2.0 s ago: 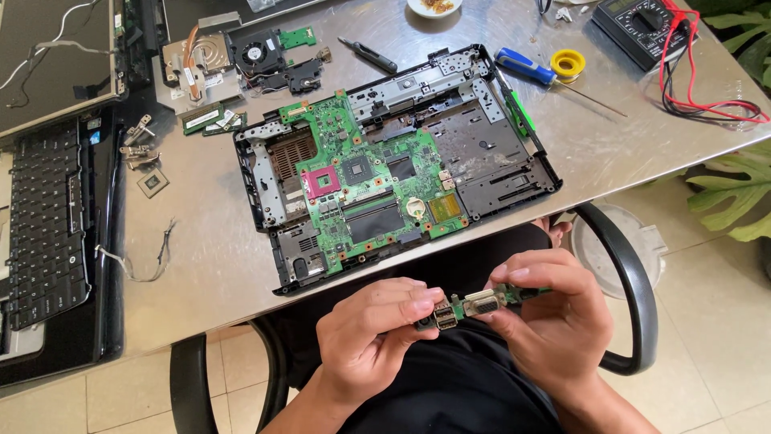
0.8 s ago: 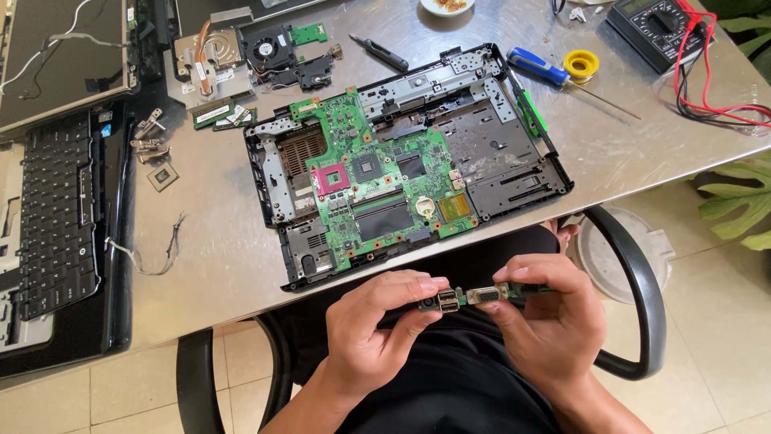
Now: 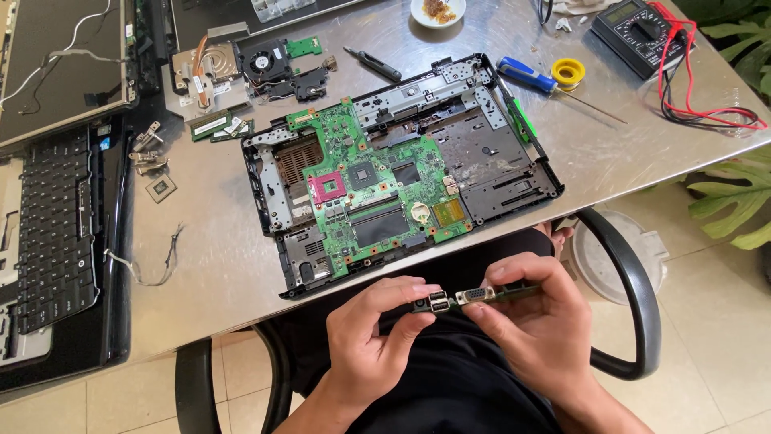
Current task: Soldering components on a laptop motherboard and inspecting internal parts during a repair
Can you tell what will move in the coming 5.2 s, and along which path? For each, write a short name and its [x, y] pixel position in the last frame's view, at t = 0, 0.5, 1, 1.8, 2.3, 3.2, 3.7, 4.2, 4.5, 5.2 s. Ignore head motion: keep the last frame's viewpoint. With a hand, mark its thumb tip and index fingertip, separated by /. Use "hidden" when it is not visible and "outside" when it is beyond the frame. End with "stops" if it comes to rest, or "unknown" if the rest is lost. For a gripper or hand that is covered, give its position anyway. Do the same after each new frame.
green port board with USB and VGA connectors: [472, 295] [477, 325] [481, 314] [471, 303] [462, 299] [460, 323] [462, 313] [440, 305] [395, 263] [424, 45]
left hand: [430, 312]/[425, 291] [428, 340]/[422, 322] [420, 340]/[424, 335] [431, 327]/[419, 286] [426, 324]/[433, 292] [416, 306]/[436, 313] [429, 314]/[440, 303] [427, 311]/[422, 290] [388, 269]/[360, 219] [275, 94]/[257, 58]
right hand: [470, 307]/[499, 278] [482, 339]/[512, 310] [494, 338]/[508, 287] [510, 303]/[535, 268] [496, 294]/[502, 282] [499, 328]/[499, 323] [493, 304]/[496, 309] [468, 307]/[482, 268] [430, 269]/[424, 223] [441, 56]/[441, 13]

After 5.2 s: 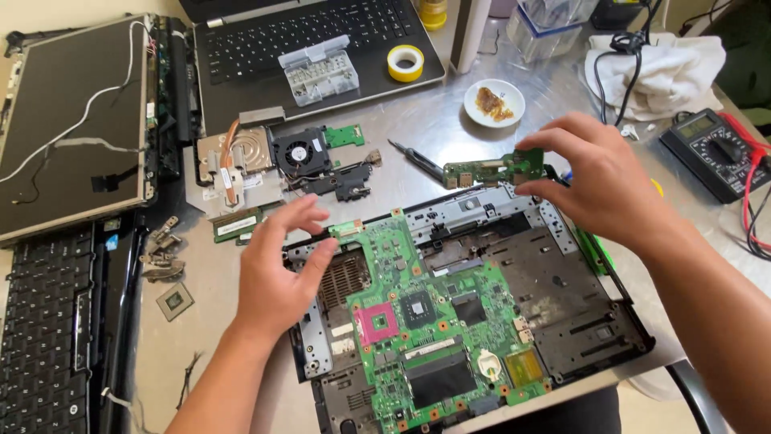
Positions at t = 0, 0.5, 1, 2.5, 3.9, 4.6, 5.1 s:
green port board with USB and VGA connectors: [494, 171] [411, 124] [396, 120] [409, 123] stops
small USB board with grey cable: [372, 158] [372, 158] [372, 158] [369, 155] outside outside outside
left hand: [332, 242]/[313, 200] [315, 236]/[305, 208] [185, 231]/[153, 219] [214, 220]/[195, 206] outside outside outside
right hand: [518, 191]/[520, 145] [430, 135]/[436, 108] [412, 129]/[394, 102] [364, 171]/[358, 152] outside outside outside

